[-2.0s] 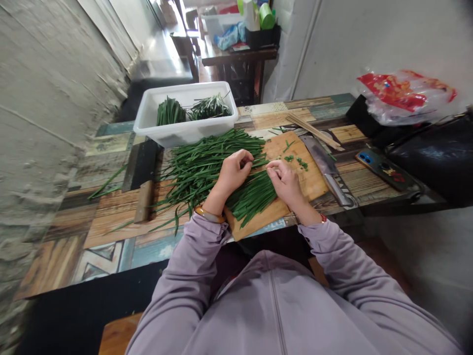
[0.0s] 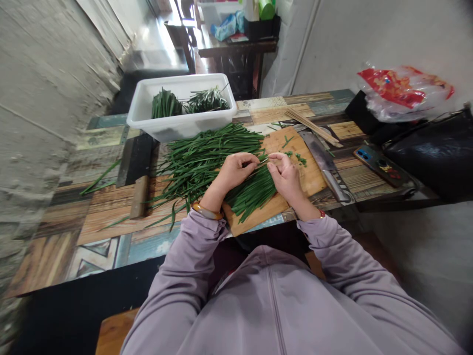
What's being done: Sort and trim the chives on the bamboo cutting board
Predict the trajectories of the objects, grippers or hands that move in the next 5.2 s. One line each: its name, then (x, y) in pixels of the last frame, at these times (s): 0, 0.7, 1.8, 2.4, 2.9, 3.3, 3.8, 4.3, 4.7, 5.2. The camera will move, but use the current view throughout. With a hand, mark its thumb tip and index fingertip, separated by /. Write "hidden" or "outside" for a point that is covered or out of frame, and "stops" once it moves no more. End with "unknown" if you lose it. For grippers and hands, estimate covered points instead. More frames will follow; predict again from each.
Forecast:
skewer of green chives: (253, 191) (253, 192) (253, 192) (256, 192) (253, 169) (248, 164) (236, 185) (240, 209) (241, 201) (258, 198)
left hand: (256, 164)/(260, 168) (256, 166)/(261, 169) (257, 166)/(262, 168) (265, 167)/(265, 171) (259, 152)/(240, 163) (240, 141)/(222, 158) (229, 163)/(235, 170) (228, 181)/(219, 199) (233, 178)/(233, 186) (268, 199)/(265, 188)
right hand: (268, 163)/(268, 158) (269, 164)/(261, 157) (269, 163)/(265, 165) (272, 162)/(265, 163) (277, 158)/(267, 154) (270, 148)/(261, 149) (268, 154)/(263, 162) (267, 166)/(267, 175) (269, 166)/(268, 174) (267, 169)/(266, 160)

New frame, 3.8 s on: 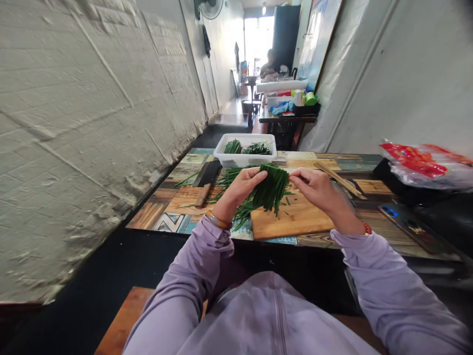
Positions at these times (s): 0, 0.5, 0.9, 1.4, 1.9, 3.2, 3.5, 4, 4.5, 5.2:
skewer of green chives: (271, 187) (271, 198) (271, 195) (280, 201) (278, 216) (286, 211) (289, 212) (293, 209) (291, 211) (284, 211)
steel cleaver with metal handle: (344, 202) (344, 202) (344, 202) (344, 202) (344, 202) (350, 204) (367, 192) (287, 229) (282, 225) (280, 210)
left hand: (271, 174)/(271, 182) (268, 182)/(258, 195) (271, 181)/(268, 190) (286, 200)/(287, 199) (272, 226)/(274, 220) (263, 218)/(263, 216) (261, 217)/(263, 217) (260, 216)/(262, 219) (261, 216)/(262, 220) (244, 210)/(245, 213)
right hand: (291, 178)/(288, 182) (289, 183)/(289, 190) (291, 185)/(290, 191) (290, 189)/(291, 185) (292, 206)/(292, 205) (357, 223)/(358, 210) (366, 236)/(366, 236) (315, 267)/(303, 238) (312, 266)/(296, 237) (308, 243)/(300, 217)

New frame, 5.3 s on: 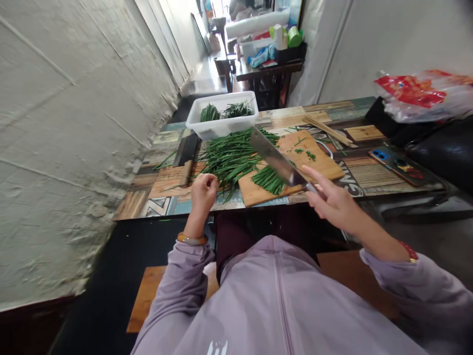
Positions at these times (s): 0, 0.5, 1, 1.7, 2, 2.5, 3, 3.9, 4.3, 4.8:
skewer of green chives: (271, 178) (271, 178) (271, 178) (271, 164) (242, 104) (209, 90) (205, 97) (208, 92) (208, 119) (206, 122)
steel cleaver with metal handle: (278, 161) (310, 151) (308, 152) (311, 156) stops
left hand: (215, 180)/(218, 183) (210, 176)/(216, 172) (224, 173)/(226, 171) (202, 178)/(206, 178) (199, 165)/(204, 165) (197, 143)/(203, 145) (201, 146)/(205, 148) stops
right hand: (307, 192)/(301, 170) (324, 169)/(320, 160) (311, 173)/(309, 170) (300, 159)/(298, 163) (259, 112)/(267, 122) (219, 86)/(228, 93) (216, 100)/(217, 104) (217, 93)/(217, 95) (216, 121)/(216, 125) (215, 126)/(216, 130)

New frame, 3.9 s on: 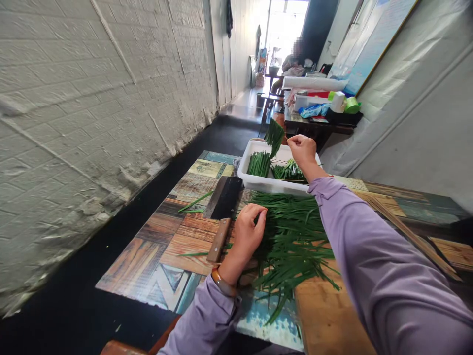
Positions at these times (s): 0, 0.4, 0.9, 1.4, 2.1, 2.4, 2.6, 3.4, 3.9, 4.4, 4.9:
skewer of green chives: (275, 137) (262, 162) (260, 165) (257, 164) (261, 158) stops
left hand: (263, 212)/(267, 215) (264, 212)/(268, 216) (265, 212)/(269, 217) (265, 212)/(269, 217) (265, 210)/(269, 209) (262, 209)/(264, 207) (286, 236)/(285, 233) (294, 260)/(294, 250) (271, 242)/(273, 234) (321, 230)/(327, 215) (312, 245)/(310, 240)
right hand: (289, 144)/(286, 145) (275, 171)/(271, 173) (273, 176)/(270, 180) (263, 167)/(254, 169) (343, 249)/(330, 240) (352, 270)/(338, 262) (363, 271)/(347, 265) (335, 283)/(323, 265) (349, 274)/(337, 268) (355, 270)/(343, 263) (354, 270)/(342, 263)

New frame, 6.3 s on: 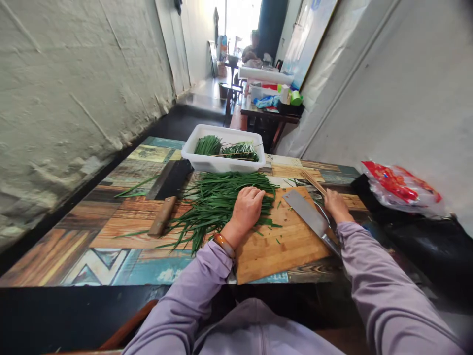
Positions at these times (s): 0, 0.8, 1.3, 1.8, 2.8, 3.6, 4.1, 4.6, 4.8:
bundle of bamboo skewers: (318, 186) (275, 190) (274, 193) (274, 199) (275, 201) (272, 206) (296, 196) (330, 200) (329, 206)
single bamboo skewer: hidden hidden hidden hidden hidden (267, 223) (251, 221) (241, 228) (243, 230)
left hand: (261, 198)/(266, 195) (254, 190)/(258, 190) (251, 189)/(254, 192) (253, 190)/(253, 185) (222, 201)/(224, 201) (253, 211)/(249, 219) (230, 208)/(228, 215) (221, 219)/(218, 224) (220, 219)/(217, 224)
right hand: (327, 197)/(324, 196) (289, 213)/(286, 215) (289, 217)/(289, 222) (290, 222)/(291, 224) (290, 233)/(293, 242) (289, 238)/(292, 246) (310, 227)/(309, 228) (340, 217)/(340, 217) (343, 216)/(340, 214)

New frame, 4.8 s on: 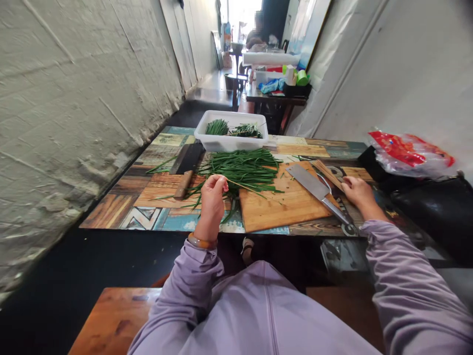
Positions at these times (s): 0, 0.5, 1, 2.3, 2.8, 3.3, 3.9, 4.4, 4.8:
bundle of bamboo skewers: (332, 177) (340, 184) stops
single bamboo skewer: (246, 188) (284, 221) (291, 220) (293, 224) (292, 220) (292, 220) (291, 219) (289, 211) (294, 208)
single chive leaf: hidden hidden hidden hidden (208, 196) (213, 195) (214, 152) (269, 169) (272, 175)
left hand: (227, 179)/(224, 184) (264, 194)/(259, 202) (260, 201)/(265, 197) (219, 192)/(219, 193) (203, 187)/(208, 193) (212, 189)/(211, 190) (222, 167)/(219, 165) (272, 168)/(267, 171) (276, 172)/(269, 175)
right hand: (343, 183)/(340, 181) (268, 208)/(261, 205) (289, 189)/(284, 190) (288, 191)/(285, 192) (287, 190)/(285, 191) (289, 192)/(287, 191) (287, 191)/(286, 192) (293, 187)/(290, 188) (287, 186)/(284, 188)

